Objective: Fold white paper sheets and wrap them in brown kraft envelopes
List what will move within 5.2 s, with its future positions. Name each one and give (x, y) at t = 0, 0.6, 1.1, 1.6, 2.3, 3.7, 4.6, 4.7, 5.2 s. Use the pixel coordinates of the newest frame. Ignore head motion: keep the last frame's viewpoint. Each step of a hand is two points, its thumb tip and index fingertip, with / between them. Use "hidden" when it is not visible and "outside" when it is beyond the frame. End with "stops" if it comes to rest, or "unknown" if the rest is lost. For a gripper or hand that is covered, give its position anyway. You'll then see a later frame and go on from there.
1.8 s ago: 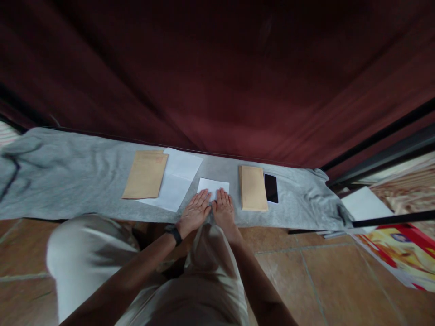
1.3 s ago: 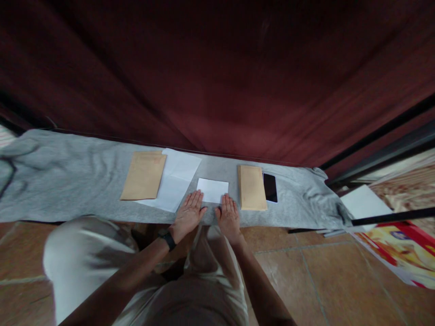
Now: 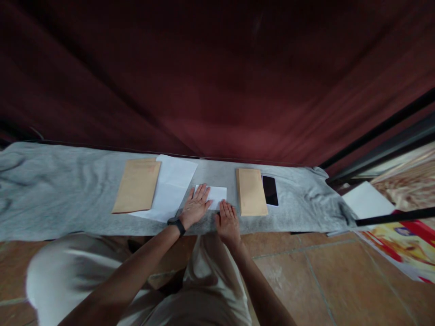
small folded white paper: (211, 198) (211, 198) (210, 197) (207, 201) (205, 209) (209, 206) stops
left hand: (210, 202)/(209, 190) (209, 199)/(208, 187) (207, 194)/(209, 186) (203, 195)/(202, 192) (198, 204)/(194, 202) (196, 199)/(198, 190) (204, 213)/(202, 198) (204, 213)/(203, 198) (210, 210)/(213, 197)
right hand: (217, 215)/(220, 203) (216, 218)/(221, 204) (219, 221)/(223, 208) (220, 222)/(224, 208) (216, 218)/(210, 205) (205, 211)/(208, 198) (218, 214)/(221, 200) (219, 213)/(221, 200) (214, 207)/(215, 196)

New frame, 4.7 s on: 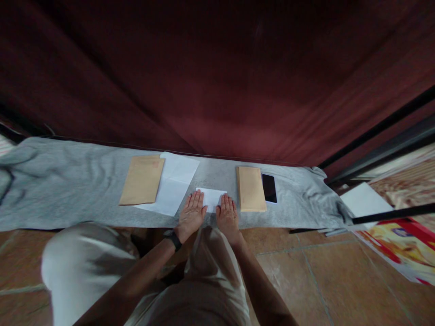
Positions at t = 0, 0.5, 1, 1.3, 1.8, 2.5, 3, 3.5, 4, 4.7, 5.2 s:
left hand: (206, 207)/(205, 193) (211, 205)/(215, 193) (204, 204)/(202, 192) (205, 205)/(201, 192) (205, 207)/(198, 194) (206, 222)/(208, 208) (210, 226)/(212, 212) (209, 227)/(212, 211) (206, 221)/(205, 206) (204, 209)/(201, 201) (203, 207)/(200, 209)
right hand: (220, 208)/(222, 196) (215, 202)/(217, 192) (218, 206)/(224, 194) (219, 209)/(226, 197) (219, 211)/(224, 199) (219, 215)/(223, 203) (214, 200)/(215, 190) (216, 193)/(217, 190) (218, 194)/(217, 194) (221, 201)/(219, 201) (209, 205)/(204, 198)

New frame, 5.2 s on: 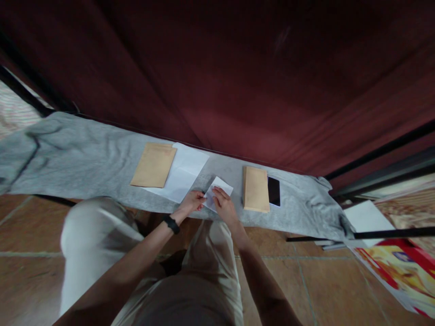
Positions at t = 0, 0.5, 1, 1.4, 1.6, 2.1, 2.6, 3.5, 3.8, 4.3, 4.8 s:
small folded white paper: (217, 194) (216, 195) (215, 194) (216, 195) (217, 195) (217, 195) (217, 211) (218, 189) (219, 199) (220, 191) (219, 194)
left hand: (208, 199)/(205, 201) (208, 196)/(203, 199) (208, 196)/(202, 199) (208, 194)/(203, 199) (208, 194)/(204, 199) (207, 195)/(203, 201) (210, 199)/(206, 201) (203, 193)/(209, 192) (198, 209)/(207, 207) (200, 201)/(213, 193) (214, 208)/(218, 200)
right hand: (215, 198)/(211, 190) (210, 193)/(211, 182) (217, 186)/(219, 176) (207, 206)/(207, 194) (206, 217)/(205, 203) (215, 222)/(211, 210) (224, 200)/(220, 200) (232, 197)/(224, 192) (228, 214)/(221, 208) (228, 206)/(220, 198) (226, 207)/(221, 201)

